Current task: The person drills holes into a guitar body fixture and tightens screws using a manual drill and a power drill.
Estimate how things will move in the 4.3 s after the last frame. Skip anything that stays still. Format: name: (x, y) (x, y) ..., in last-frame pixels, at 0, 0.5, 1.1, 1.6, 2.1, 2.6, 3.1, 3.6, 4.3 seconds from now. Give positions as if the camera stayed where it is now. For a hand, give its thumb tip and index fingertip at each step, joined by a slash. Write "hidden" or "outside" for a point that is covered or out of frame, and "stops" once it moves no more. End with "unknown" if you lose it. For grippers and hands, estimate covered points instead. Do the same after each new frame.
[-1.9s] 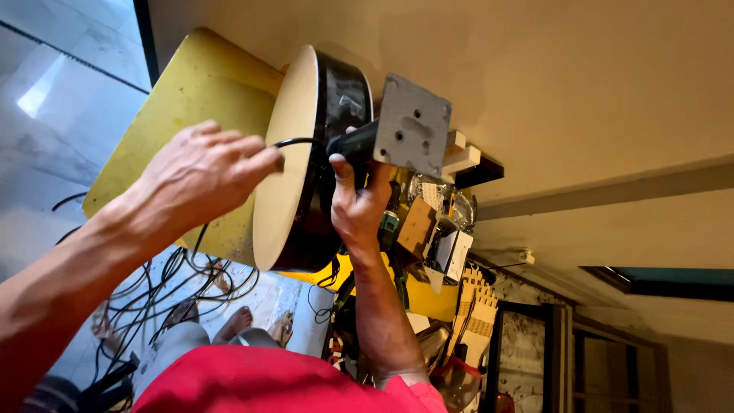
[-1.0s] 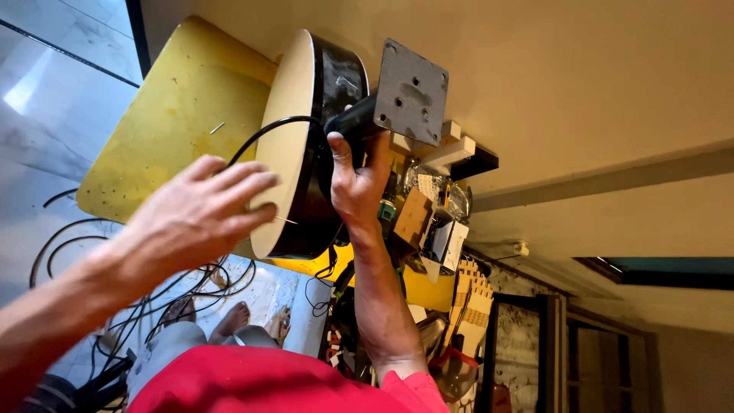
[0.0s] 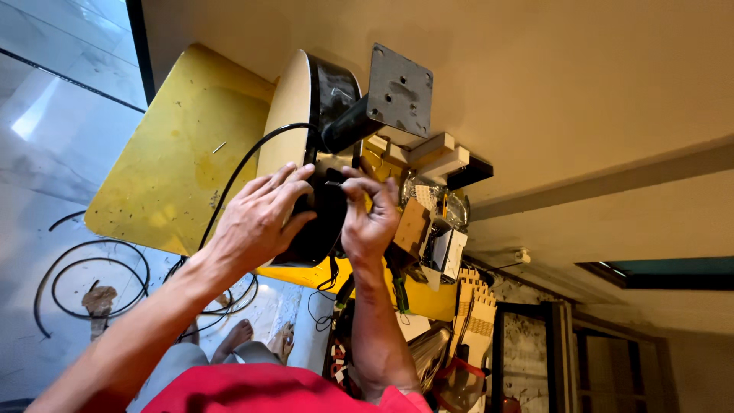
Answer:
black and green hand riveter: (388, 285) (388, 285) (388, 285) (388, 285) (374, 259) (387, 272) (398, 211) (359, 215) (319, 185)
small silver rivet: (334, 184) (319, 152) (324, 151) (324, 151) (324, 151) (324, 151) hidden hidden hidden
left hand: (317, 212)/(311, 191) (310, 209)/(311, 179) (316, 201)/(320, 174) (320, 204)/(325, 180) (321, 206)/(327, 183) (315, 209)/(323, 187) (316, 210)/(325, 191) (316, 211)/(322, 192) (320, 213)/(321, 197)
right hand: (348, 182)/(344, 188) (324, 148)/(324, 151) (418, 186)/(407, 176) (360, 256)/(395, 252) (367, 261)/(394, 259) (367, 303)/(389, 281) (368, 230)/(380, 213) (360, 215)/(379, 195) (364, 211)/(365, 214)

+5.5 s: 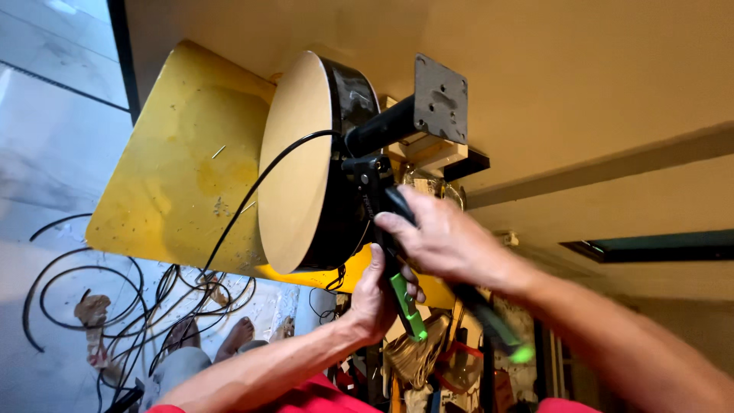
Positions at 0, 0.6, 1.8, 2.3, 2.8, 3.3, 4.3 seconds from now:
black and green hand riveter: (401, 235) (392, 223) (394, 230) (381, 230) (392, 246) (388, 243) (431, 267)
left hand: (373, 245)/(406, 259) (373, 249)/(410, 233) (371, 262)/(418, 283) (374, 268)/(399, 258) (367, 260)/(399, 280) (413, 288)/(386, 242) (396, 292)/(373, 250)
right hand: (380, 216)/(390, 227) (364, 232)/(362, 233) (365, 233)/(380, 233) (358, 233)/(381, 244) (378, 255)/(384, 241) (368, 241)/(381, 256) (396, 248)/(387, 252)

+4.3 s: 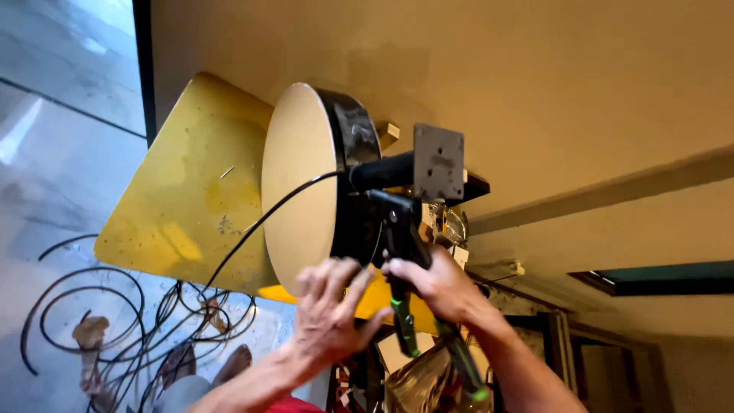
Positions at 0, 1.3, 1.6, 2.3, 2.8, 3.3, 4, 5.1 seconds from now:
round black and tan fixture with mounting post: (321, 187) (341, 183) (339, 176) (333, 174) (340, 187) (358, 199) (353, 193) (353, 192)
black and green hand riveter: (409, 264) (382, 298) (372, 280) (391, 273) stops
teal and black cordless drill: hidden (394, 237) (394, 237) (394, 237) (394, 237) (394, 237) (394, 237) (459, 246)
left hand: (391, 309)/(369, 267) (377, 256)/(351, 192) (368, 234)/(318, 181) (356, 224)/(316, 180) (345, 209)/(316, 169) (373, 224)/(338, 176) (376, 220)/(341, 170) (375, 216)/(340, 165)
right hand: (391, 264)/(382, 269) (374, 268)/(382, 273) (365, 267)/(377, 267) (415, 257)/(423, 254) (375, 212)/(379, 181) (378, 226)/(398, 197) (433, 246)/(436, 234) (427, 243)/(419, 262)

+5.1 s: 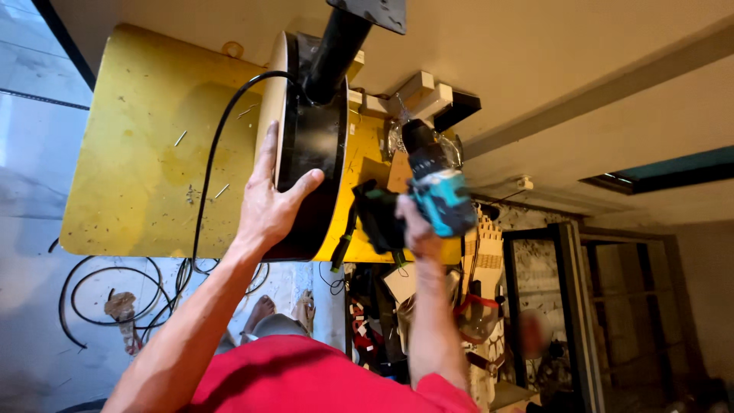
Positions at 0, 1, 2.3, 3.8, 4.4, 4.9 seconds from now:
teal and black cordless drill: (434, 186) (413, 214) (403, 185) (398, 184) stops
right hand: (398, 188)/(394, 209) (433, 243)/(427, 221) (454, 212)/(436, 203) (443, 207)/(429, 203) stops

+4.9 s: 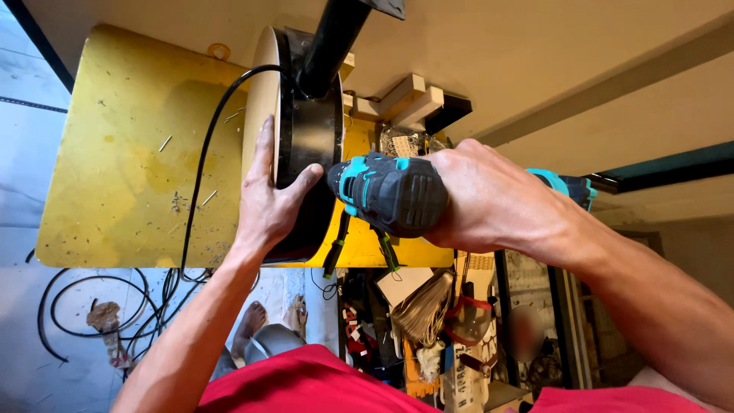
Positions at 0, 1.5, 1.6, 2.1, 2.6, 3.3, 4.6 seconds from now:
round black and tan fixture with mounting post: (295, 143) (294, 143) (294, 142) (294, 143) (290, 142) (306, 137) (307, 135)
teal and black cordless drill: (390, 194) (389, 192) (389, 192) (389, 193) (388, 192) (405, 175) (362, 173)
left hand: (317, 168)/(269, 117) (317, 166)/(269, 116) (317, 166)/(269, 116) (317, 167)/(268, 117) (316, 168)/(270, 116) (323, 167)/(272, 109) (313, 170)/(286, 129)
right hand: (437, 217)/(424, 215) (436, 217)/(427, 212) (435, 217)/(425, 211) (434, 218)/(423, 212) (419, 212)/(401, 210) (362, 183)/(383, 174) (428, 211)/(423, 198)

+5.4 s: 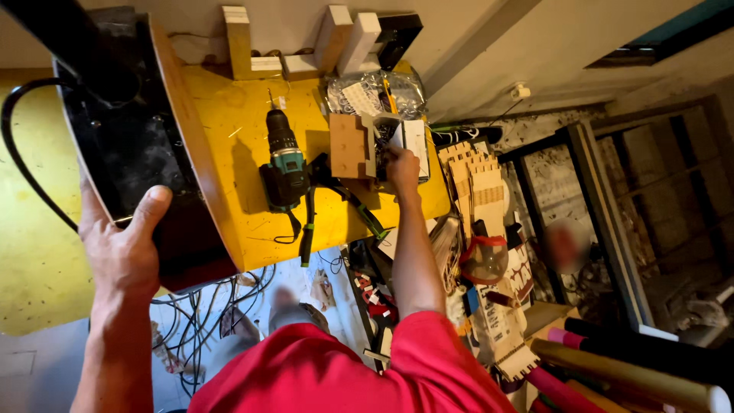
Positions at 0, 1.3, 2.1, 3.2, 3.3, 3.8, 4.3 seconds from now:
round black and tan fixture with mounting post: (147, 151) (128, 161) (140, 165) (129, 146) (133, 143) (120, 148) (114, 148)
black and green hand riveter: (329, 193) (329, 193) (329, 211) (308, 261) (293, 259) (254, 246) (238, 243)
small silver rivet: (389, 151) (186, 186) hidden hidden hidden (178, 172) (178, 172)
left hand: (159, 191)/(104, 144) (165, 181)/(80, 134) (171, 185)/(79, 138) (166, 175)/(78, 127) (167, 173)/(81, 125) (162, 170)/(78, 123) (160, 167)/(75, 118)
right hand: (391, 156)/(384, 146) (179, 190)/(162, 188) (321, 222)/(332, 198) (287, 269)/(299, 262) (264, 279)/(285, 271) (217, 252)/(239, 245) (193, 244)/(222, 248)

